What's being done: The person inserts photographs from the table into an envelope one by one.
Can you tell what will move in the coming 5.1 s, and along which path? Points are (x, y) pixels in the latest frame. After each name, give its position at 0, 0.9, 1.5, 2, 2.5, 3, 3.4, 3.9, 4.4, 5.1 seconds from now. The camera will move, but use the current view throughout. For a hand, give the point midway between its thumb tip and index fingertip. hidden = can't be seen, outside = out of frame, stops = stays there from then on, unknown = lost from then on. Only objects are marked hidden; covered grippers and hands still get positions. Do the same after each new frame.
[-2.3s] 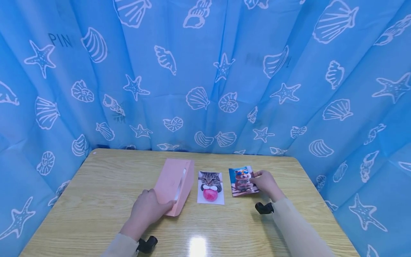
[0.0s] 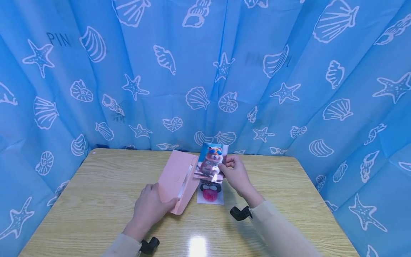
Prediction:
photo of hamster in sunglasses: (211, 163) (202, 170) (193, 181) (190, 180) (189, 180) (188, 181) (187, 181) (185, 181) (184, 183) (181, 182)
right hand: (226, 163) (217, 171) (206, 181) (203, 176) (201, 176) (197, 175) (194, 177) (190, 179) (191, 180) (214, 171)

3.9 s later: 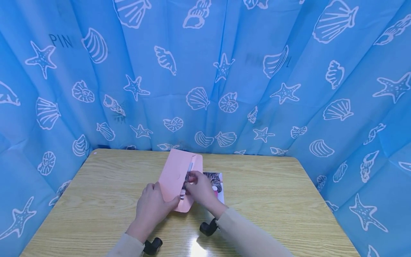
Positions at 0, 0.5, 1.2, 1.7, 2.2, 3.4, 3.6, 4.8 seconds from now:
right hand: (191, 179) (191, 180) (215, 171) (221, 176) (220, 179) (221, 180) (221, 180) (230, 170)

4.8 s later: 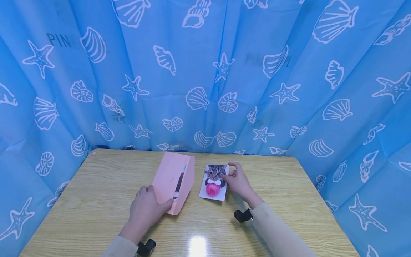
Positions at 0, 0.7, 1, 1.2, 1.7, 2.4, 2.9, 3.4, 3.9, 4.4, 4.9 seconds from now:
photo of cat with pink yarn ball: (214, 182) (216, 163) (212, 164) (209, 165) (204, 169) (195, 180) (193, 184) (191, 185) (188, 184) (186, 186) (185, 186)
right hand: (230, 170) (236, 156) (233, 156) (229, 157) (222, 161) (214, 170) (211, 172) (207, 170) (202, 175) (197, 178) (194, 180)

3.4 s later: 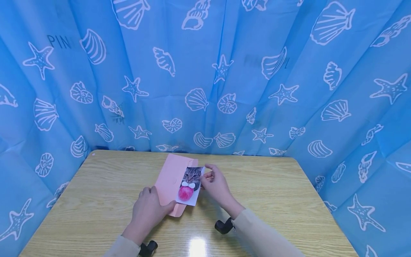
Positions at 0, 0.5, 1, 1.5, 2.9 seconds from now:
pink envelope: (175, 183) (176, 183) (177, 183) (178, 184) (166, 188)
photo of cat with pink yarn ball: (190, 186) (187, 185) (185, 187) (184, 187) (172, 189)
left hand: (168, 198) (169, 197) (170, 197) (171, 198) (158, 201)
right hand: (206, 171) (201, 176) (197, 179) (194, 181) (208, 175)

